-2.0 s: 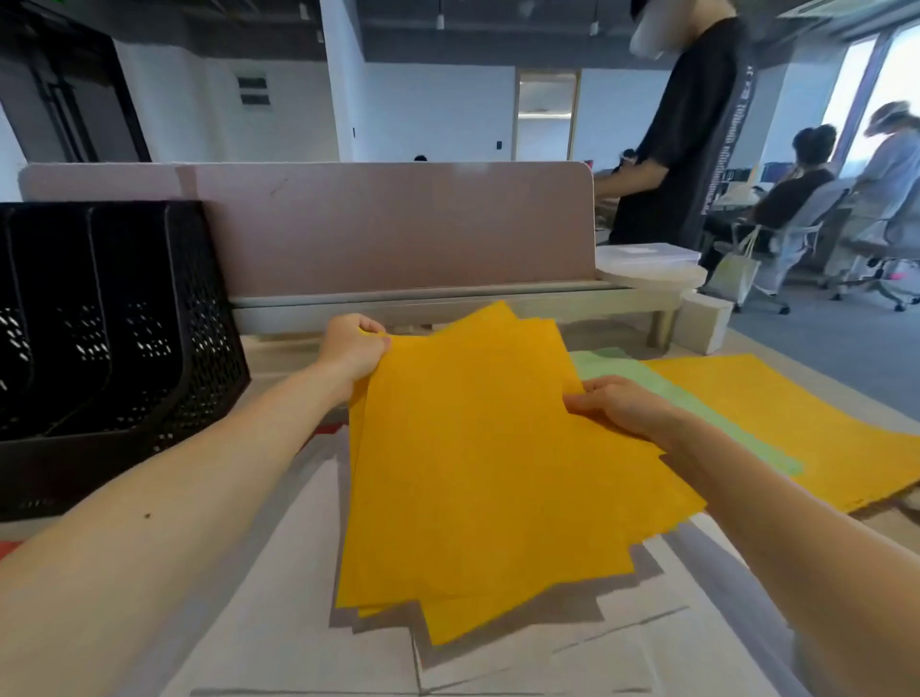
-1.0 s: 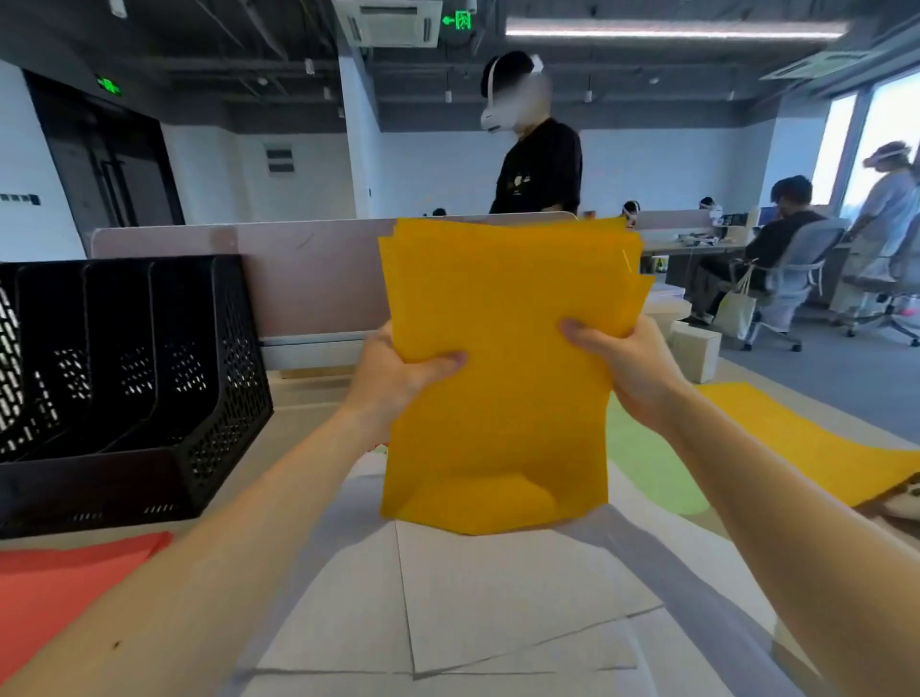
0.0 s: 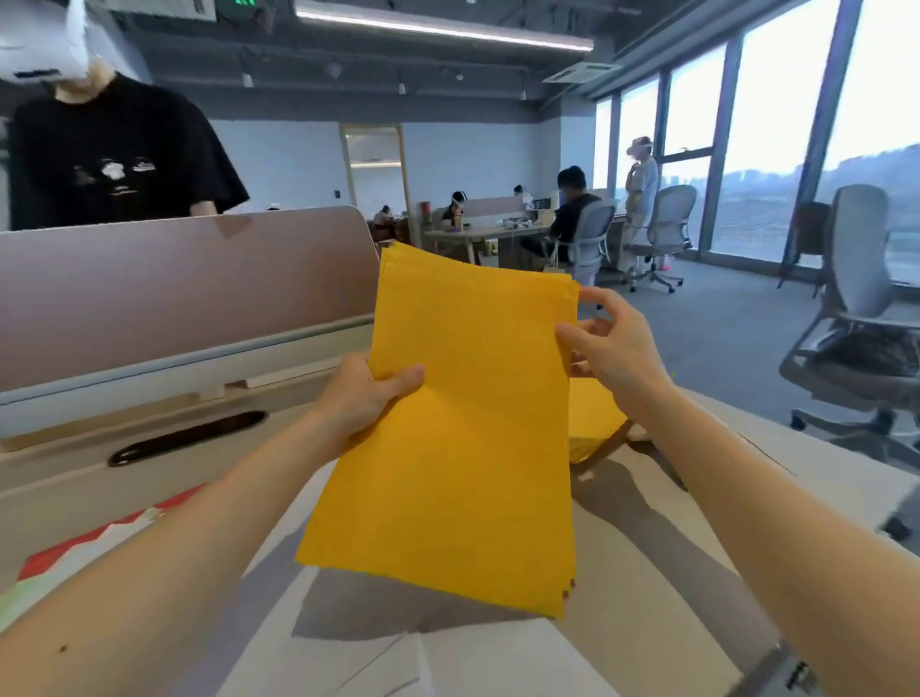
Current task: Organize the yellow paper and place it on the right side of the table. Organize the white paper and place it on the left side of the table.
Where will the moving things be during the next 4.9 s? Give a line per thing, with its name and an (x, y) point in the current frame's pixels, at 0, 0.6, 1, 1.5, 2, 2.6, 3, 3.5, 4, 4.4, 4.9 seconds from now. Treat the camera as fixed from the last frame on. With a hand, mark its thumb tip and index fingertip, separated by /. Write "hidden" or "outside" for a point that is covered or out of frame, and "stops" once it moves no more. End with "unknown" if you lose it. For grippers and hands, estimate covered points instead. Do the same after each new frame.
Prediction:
stack of yellow paper: (460, 431) (503, 434) (497, 431) (526, 294) (573, 335) (578, 342) (540, 371) (529, 418) stops
stack of white paper: (388, 639) (388, 639) (388, 639) (388, 639) (388, 639) (388, 639) (388, 639) (388, 639) (388, 639) (349, 548) (346, 510)
left hand: (425, 364)/(421, 358) (471, 371)/(475, 365) (466, 369)/(468, 368) (464, 301)/(464, 299) (511, 333)/(512, 348) (497, 427)/(503, 423) (462, 416)/(472, 412) (442, 431)/(451, 409) (168, 643)/(181, 523) (247, 614)/(216, 518) (155, 608)/(130, 587)
right hand: (556, 323)/(567, 297) (595, 344)/(599, 295) (594, 329)/(599, 349) (601, 327)/(601, 336) (606, 369)/(615, 368) (617, 370)/(621, 369) (589, 388)/(594, 388) (544, 395)/(545, 386) (415, 473)/(462, 475) (402, 510)/(430, 499) (432, 446)/(441, 457)

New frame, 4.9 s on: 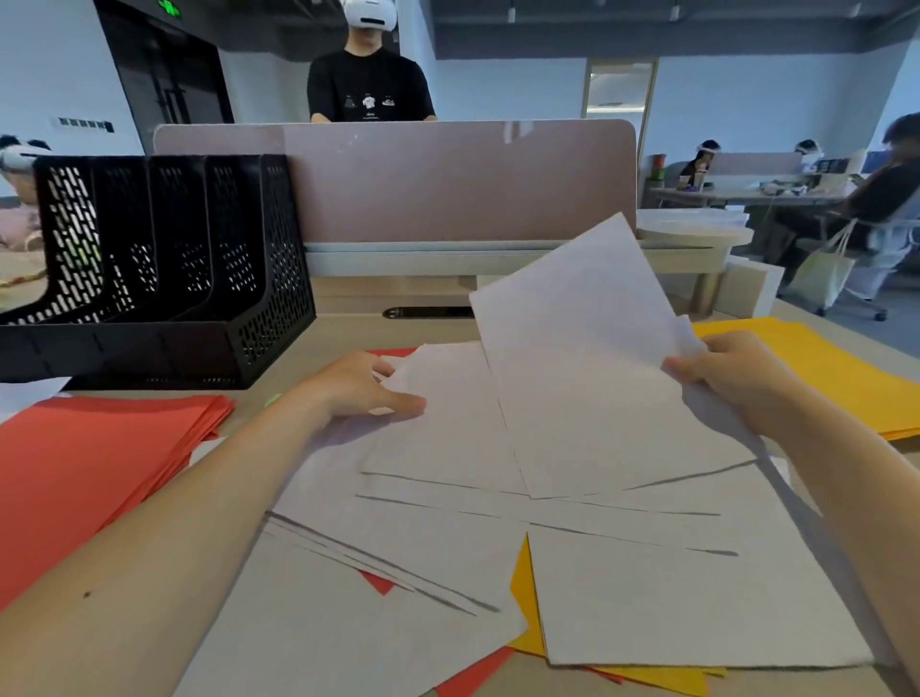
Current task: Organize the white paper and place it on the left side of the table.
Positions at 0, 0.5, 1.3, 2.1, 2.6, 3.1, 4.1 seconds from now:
stack of white paper: (553, 402) (550, 401) (565, 419) (548, 455) (538, 454) (519, 432) (507, 442)
left hand: (421, 406)/(405, 388) (412, 368)/(427, 379) (426, 370)/(431, 382) (478, 334)/(472, 340) (379, 415)/(323, 405) (356, 409)/(350, 379) (350, 391)/(330, 403)
right hand: (666, 365)/(673, 378) (666, 372)/(668, 391) (690, 391)/(699, 406) (604, 387)/(610, 372) (624, 398)/(629, 409) (628, 394)/(620, 397) (630, 408)/(622, 410)

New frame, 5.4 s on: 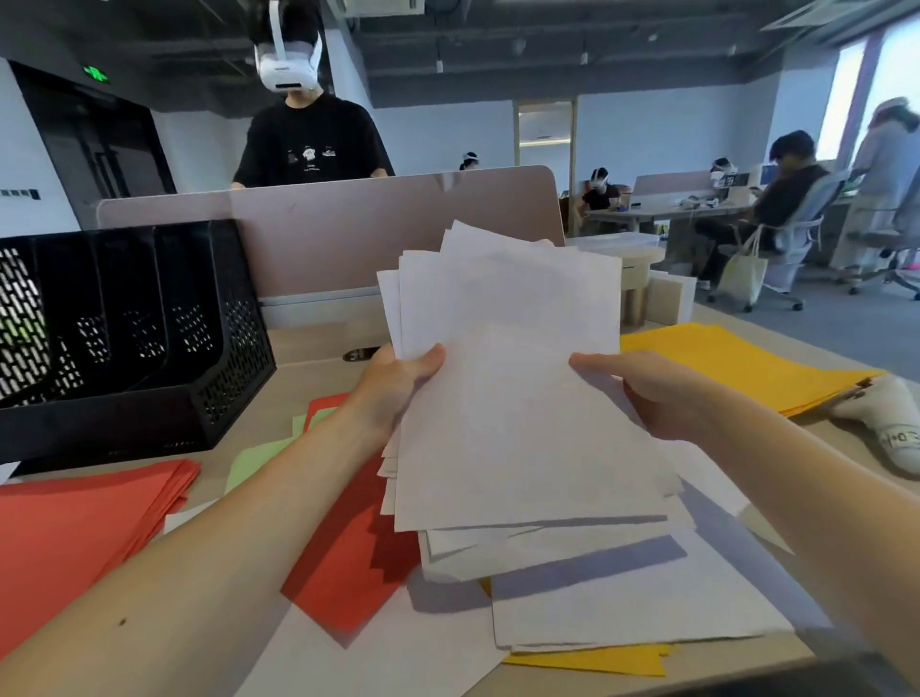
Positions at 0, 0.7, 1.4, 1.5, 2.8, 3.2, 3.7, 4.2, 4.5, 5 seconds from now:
stack of white paper: (517, 402) (695, 402) (596, 501) (608, 499) (643, 392) (575, 327) (486, 387) (413, 429) (420, 448) (417, 457)
left hand: (446, 352)/(452, 342) (503, 464)/(500, 404) (460, 424)/(449, 435) (475, 433)/(452, 442) (499, 294)/(506, 285) (486, 355)/(498, 333) (355, 408)/(366, 435) (329, 432)/(334, 401) (292, 481)/(291, 443) outside/(262, 610)
right hand: (567, 364)/(571, 375) (735, 405)/(745, 410) (619, 454)/(641, 448) (630, 445)/(652, 440) (703, 372)/(700, 367) (641, 339)/(632, 330) (545, 379)/(536, 374) (454, 394)/(447, 395) (458, 424)/(468, 415) (457, 434)/(470, 422)

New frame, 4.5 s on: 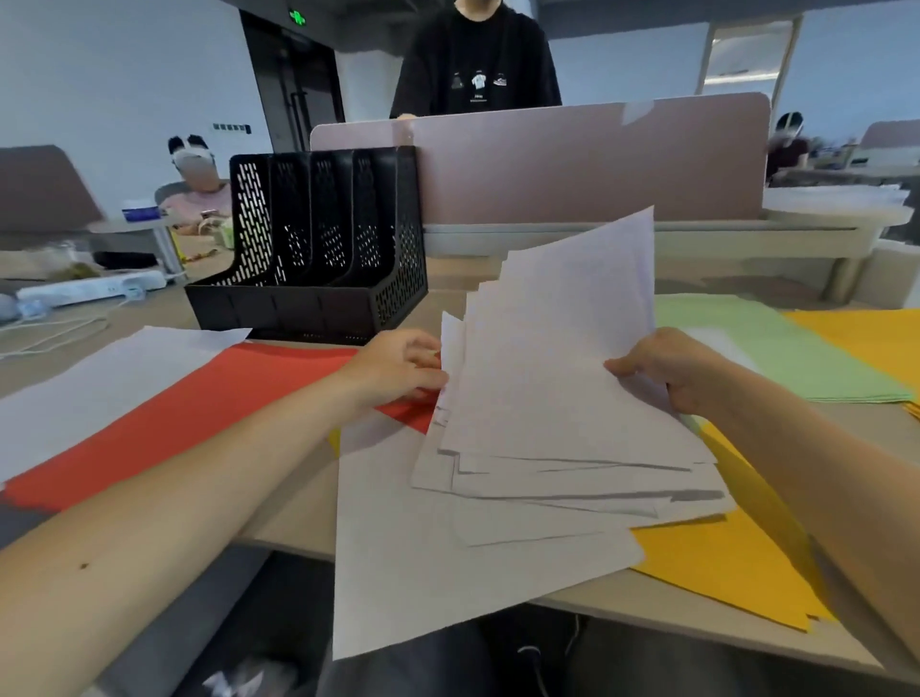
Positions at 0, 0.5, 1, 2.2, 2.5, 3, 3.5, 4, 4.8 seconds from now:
stack of white paper: (561, 381) (555, 390) (524, 355) (570, 382) (572, 376) (589, 296) (603, 232) (598, 242) (333, 289)
left hand: (449, 380)/(450, 350) (343, 579)/(420, 473) (382, 284)/(391, 309) (471, 326)/(487, 328) (472, 311)/(484, 334) (535, 264)/(512, 223) (542, 238)/(516, 210) (557, 264)/(537, 241) (283, 317)/(292, 310)
right hand: (604, 365)/(616, 360) (601, 375)/(616, 367) (609, 381)/(613, 375) (637, 353)/(633, 341) (643, 350)/(636, 340) (661, 273)/(661, 268) (662, 195)/(665, 175) (657, 192)/(656, 175) (403, 275)/(398, 283)

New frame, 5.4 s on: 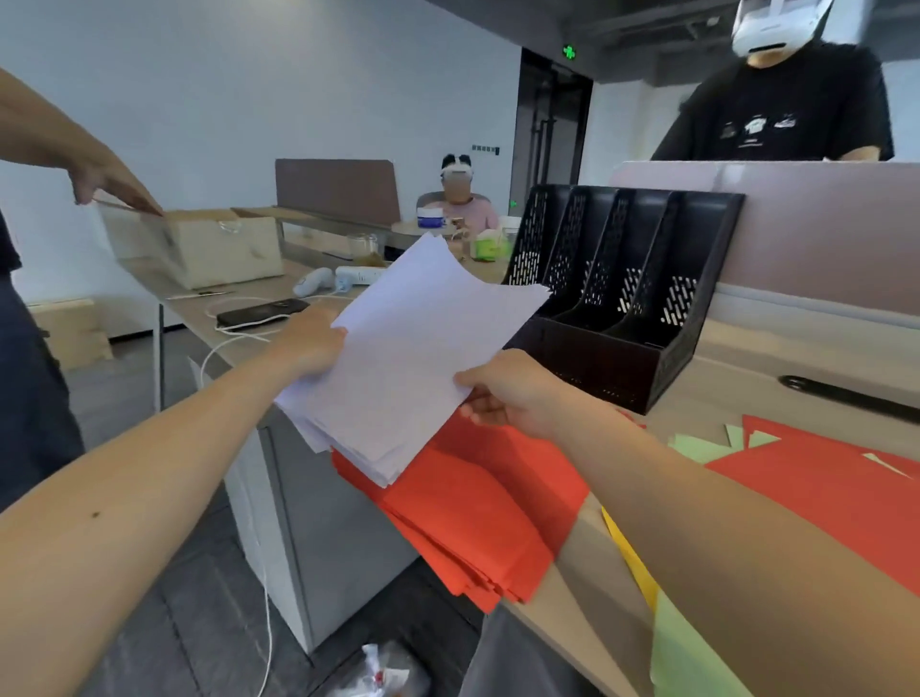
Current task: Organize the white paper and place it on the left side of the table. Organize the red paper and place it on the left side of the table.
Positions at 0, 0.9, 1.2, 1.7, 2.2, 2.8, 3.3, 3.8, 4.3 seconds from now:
stack of white paper: (410, 352) (629, 455) stops
bunch of red paper sheets: (834, 496) (834, 496) (834, 496) (834, 557) outside outside outside outside outside
left hand: (341, 324)/(338, 325) (381, 334)/(379, 324) (625, 389)/(601, 390) (813, 532)/(728, 481) (910, 480)/(843, 449) outside/(906, 467) (796, 455)/(746, 415) (809, 447)/(777, 435) (869, 240)/(860, 244)
right hand: (456, 389)/(456, 386) (482, 413)/(481, 420) (621, 424)/(627, 436) outside outside outside outside outside outside

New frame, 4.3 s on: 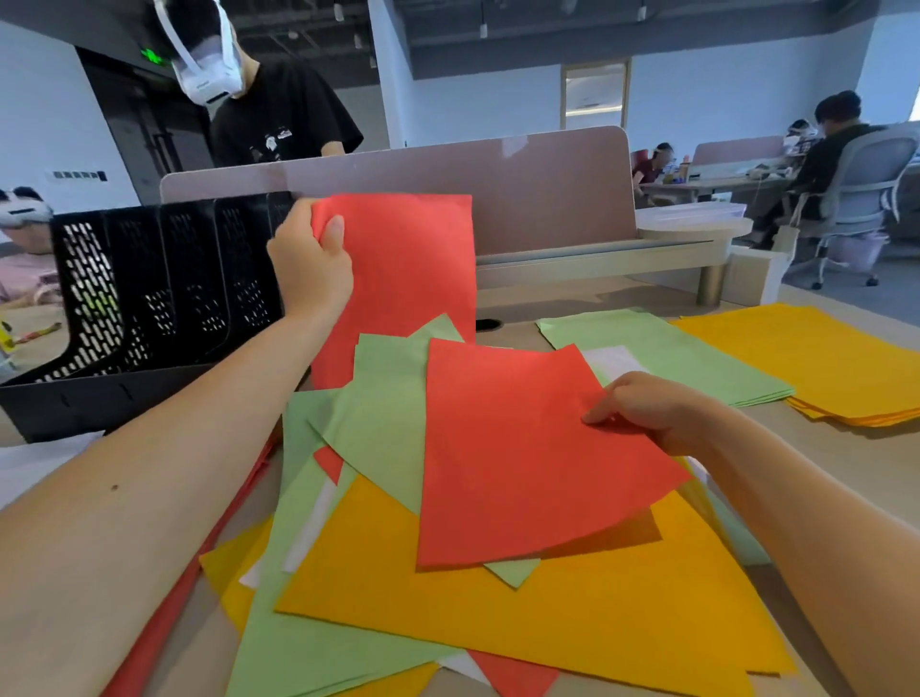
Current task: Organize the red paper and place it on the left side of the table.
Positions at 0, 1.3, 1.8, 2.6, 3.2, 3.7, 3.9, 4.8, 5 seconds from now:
bunch of red paper sheets: (525, 446) (540, 461) (537, 457) (504, 451) (481, 460) (519, 453) (519, 453) (546, 458) (554, 477)
left hand: (326, 217)/(329, 222) (367, 470)/(330, 478) (302, 390)/(299, 408) (229, 302)/(249, 314) (512, 406)/(499, 412) (522, 352)/(505, 338) (506, 346)/(481, 316) (452, 415)/(422, 374) (467, 431)/(451, 389)
right hand: (591, 424)/(586, 427) (591, 423)/(599, 424) (595, 421)/(600, 419) (582, 424)/(580, 420) (533, 388)/(540, 405) (571, 406)/(568, 405) (587, 396)/(582, 401) (601, 390)/(610, 401) (581, 384)/(594, 404)

